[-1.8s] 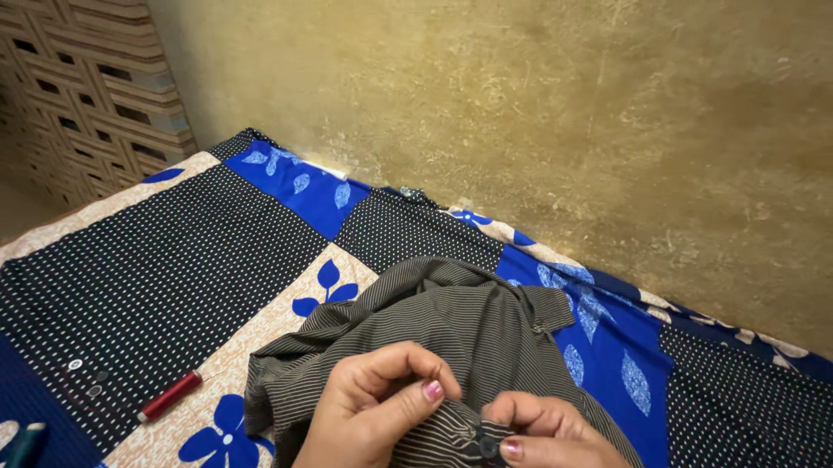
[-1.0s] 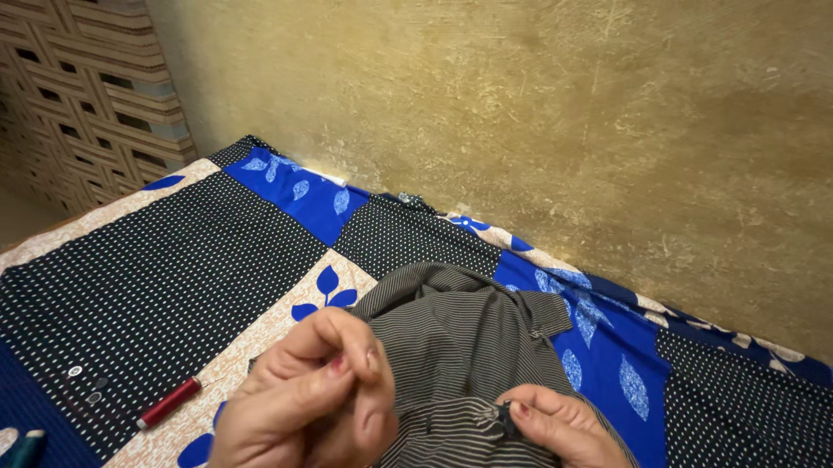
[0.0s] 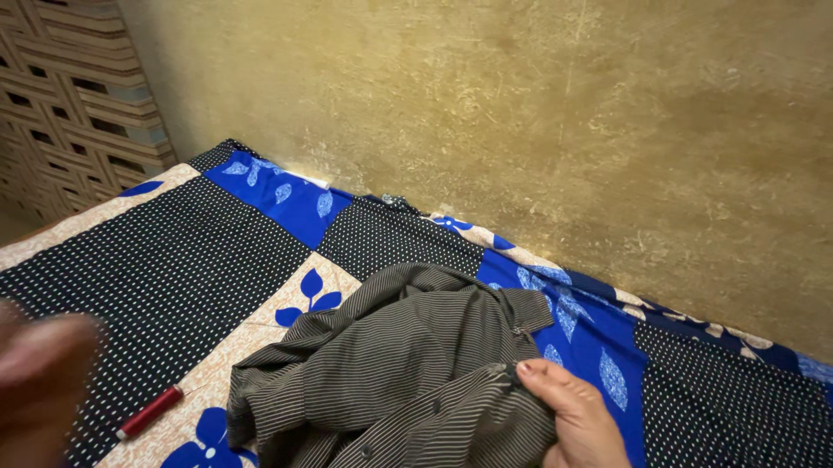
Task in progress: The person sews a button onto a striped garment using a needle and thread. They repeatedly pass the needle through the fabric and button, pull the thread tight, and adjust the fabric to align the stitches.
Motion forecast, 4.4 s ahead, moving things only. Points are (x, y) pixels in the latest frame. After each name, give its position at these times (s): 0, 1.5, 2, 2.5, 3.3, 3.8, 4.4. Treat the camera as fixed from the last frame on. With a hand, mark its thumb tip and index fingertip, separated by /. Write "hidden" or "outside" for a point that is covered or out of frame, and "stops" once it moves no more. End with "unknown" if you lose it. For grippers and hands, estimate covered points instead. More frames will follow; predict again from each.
dark striped shirt: (404, 371) (398, 358) (400, 355) (396, 336) (373, 450) (367, 418) (371, 417)
dark button: (512, 371) (499, 390) (492, 387) (426, 352) hidden hidden hidden
sewing needle with thread: hidden (486, 404) (476, 399) hidden hidden (329, 315) (326, 320)
left hand: (122, 318)/(151, 317) (453, 420)/(469, 404) (443, 412)/(460, 394) (405, 372)/(410, 361) (278, 319)/(281, 311) (322, 319)/(325, 311) (323, 323)/(327, 312)
right hand: (529, 372)/(518, 370) (519, 386)/(499, 384) (511, 385)/(493, 382) (451, 366)/(442, 352) (296, 302)/(292, 306) (328, 289)/(325, 291) (337, 310)/(334, 301)

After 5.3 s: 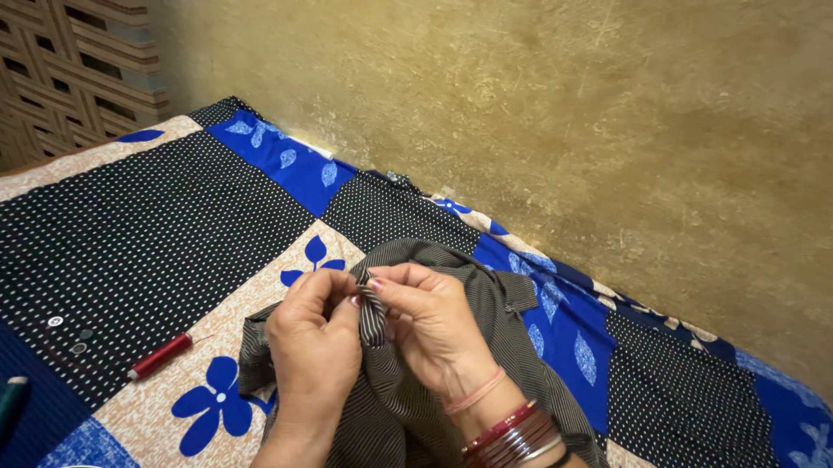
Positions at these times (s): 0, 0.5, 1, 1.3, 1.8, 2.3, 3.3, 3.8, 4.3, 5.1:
dark striped shirt: (391, 377) (402, 358) (414, 358) (417, 359) (419, 361) (430, 363) (432, 363) (432, 364) (393, 362) (390, 359)
sewing needle with thread: (361, 291) (388, 292) (403, 310) (413, 321) (413, 309) (421, 311) (425, 308) (427, 307) (384, 279) (305, 265)
left hand: (349, 298)/(350, 291) (370, 298)/(372, 294) (407, 333)/(408, 331) (402, 322)/(403, 323) (393, 309)/(400, 303) (403, 314)/(414, 308) (405, 313)/(406, 312) (418, 308)/(420, 297) (376, 283)/(385, 280) (287, 265)/(297, 266)
right hand: (379, 279)/(373, 274) (410, 294)/(404, 289) (445, 301)/(436, 302) (450, 311)/(444, 308) (447, 311)/(440, 304) (448, 306)/(444, 303) (433, 315)/(428, 302) (438, 301)/(435, 285) (427, 329)/(421, 326) (439, 348)/(437, 343)

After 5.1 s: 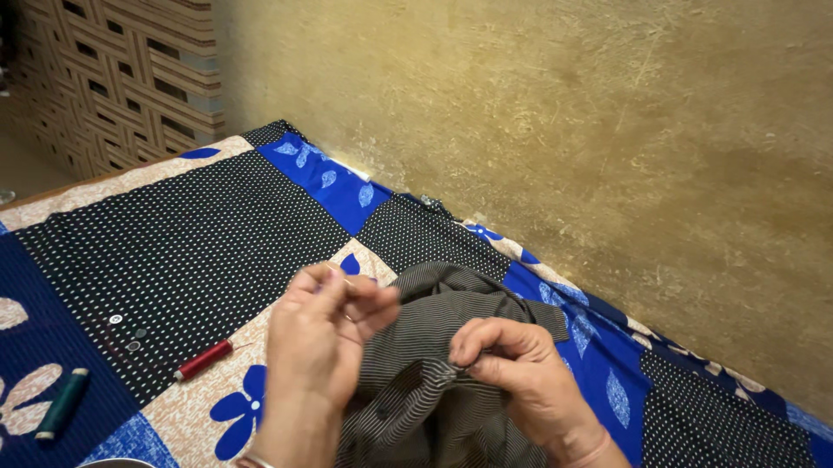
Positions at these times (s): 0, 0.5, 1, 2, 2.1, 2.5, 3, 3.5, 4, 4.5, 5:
dark striped shirt: (423, 377) (442, 398) (446, 394) (426, 375) (424, 374) (446, 393) (455, 392) (452, 388) (482, 392) (451, 377) (447, 390)
dark button: hidden hidden hidden hidden hidden (473, 359) (472, 362) (474, 356) (476, 349) (490, 351) (464, 381)
sewing needle with thread: (346, 281) (463, 368) (413, 298) (332, 285) (330, 284) (450, 346) (459, 359) hidden hidden hidden hidden
left hand: (331, 280)/(339, 281) (445, 369)/(446, 365) (398, 292)/(407, 298) (326, 285)/(340, 289) (324, 286)/(337, 289) (441, 343)/(449, 344) (453, 364)/(452, 362) (454, 342)/(450, 340) (469, 370)/(472, 360) (411, 332)/(424, 316) (444, 311)/(446, 246)
right hand: (471, 370)/(469, 365) (493, 366)/(498, 372) (487, 373)/(490, 385) (489, 377)/(485, 386) (486, 378)/(483, 385) (481, 346)/(470, 341) (486, 348)/(481, 352) (494, 321)/(475, 364) (500, 347)/(484, 315) (505, 349)/(494, 349) (480, 371)/(441, 337)

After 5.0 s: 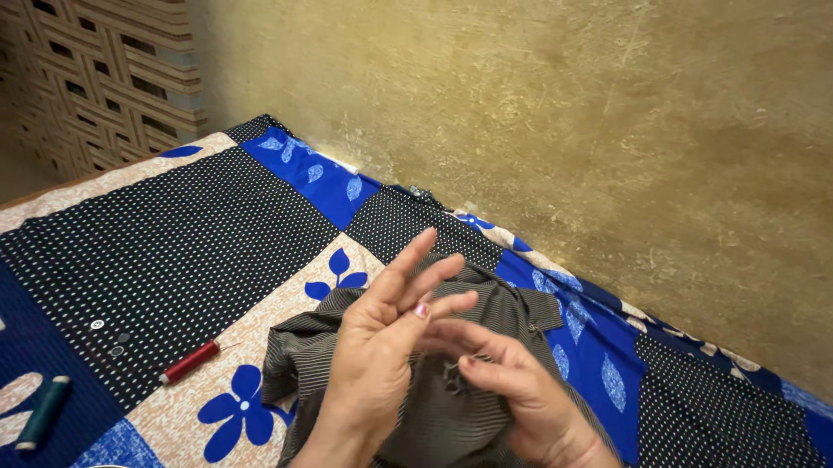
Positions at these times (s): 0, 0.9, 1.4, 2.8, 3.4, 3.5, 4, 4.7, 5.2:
dark button: (453, 374) (455, 361) (457, 355) (480, 370) (476, 375) (475, 375) (474, 371) (473, 367) (477, 361)
sewing needle with thread: hidden (433, 322) (391, 290) (453, 333) (447, 346) (453, 347) (454, 365) stops
left hand: (429, 303)/(429, 237) (404, 314)/(407, 308) (380, 290)/(389, 295) (445, 336)/(453, 337) (436, 349)/(446, 349) (435, 355)/(446, 354) (438, 369)/(448, 366) (451, 367)/(459, 364) (445, 369)/(457, 364)
right hand: (469, 364)/(429, 330) (444, 342)/(438, 342) (479, 336)/(448, 326) (489, 356)/(486, 359) (484, 368)/(473, 365) (482, 371)/(472, 366) (478, 366)/(470, 366) (477, 363)/(472, 363) (484, 358)/(476, 361)

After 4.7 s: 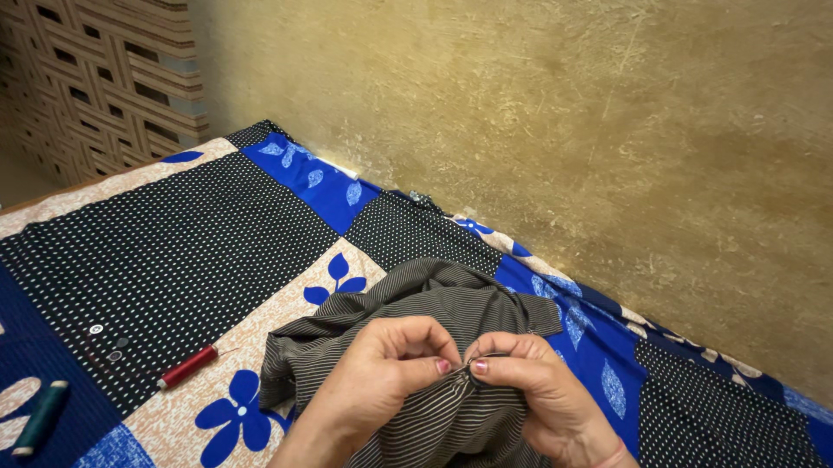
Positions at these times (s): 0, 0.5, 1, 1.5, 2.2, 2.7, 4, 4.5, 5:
dark striped shirt: (440, 396) (440, 393) (441, 394) (442, 393) (446, 393) (448, 388) (450, 390) (459, 384) (459, 385)
sewing needle with thread: (457, 368) (455, 366) (455, 364) (459, 364) (461, 364) (461, 352) (459, 351) stops
left hand: (448, 371)/(456, 368) (442, 372)/(453, 367) (444, 371)/(453, 366) (451, 367)/(457, 365) (451, 367)/(455, 365) (453, 358)/(459, 356) (446, 359)/(460, 348) (443, 348)/(449, 341) (445, 340)/(451, 331)
right hand: (474, 366)/(468, 367) (480, 361)/(473, 364) (477, 361)/(472, 364) (478, 362)/(474, 363) (473, 362)/(467, 360) (476, 353)/(471, 353) (476, 353)/(472, 345) (466, 355)/(473, 355) (471, 351)/(470, 344)

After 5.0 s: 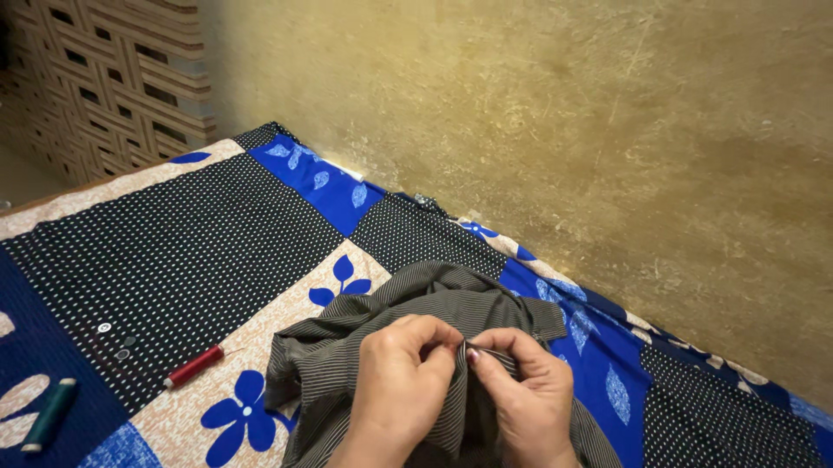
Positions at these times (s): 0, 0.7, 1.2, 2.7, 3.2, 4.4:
dark striped shirt: (462, 387) (386, 319) (345, 333) (413, 389) (415, 388) (428, 399)
sewing needle with thread: (462, 347) (458, 314) (456, 294) (451, 332) (437, 336) hidden
left hand: (448, 343)/(455, 334) (468, 368)/(482, 320) (467, 415)/(430, 413) (413, 353)/(419, 356) (433, 328)/(435, 324) (277, 290)/(298, 272)
right hand: (474, 354)/(473, 346) (496, 367)/(489, 358) (465, 311)/(459, 306) (465, 342)/(460, 343) (444, 355)/(440, 355) (473, 336)/(470, 334)

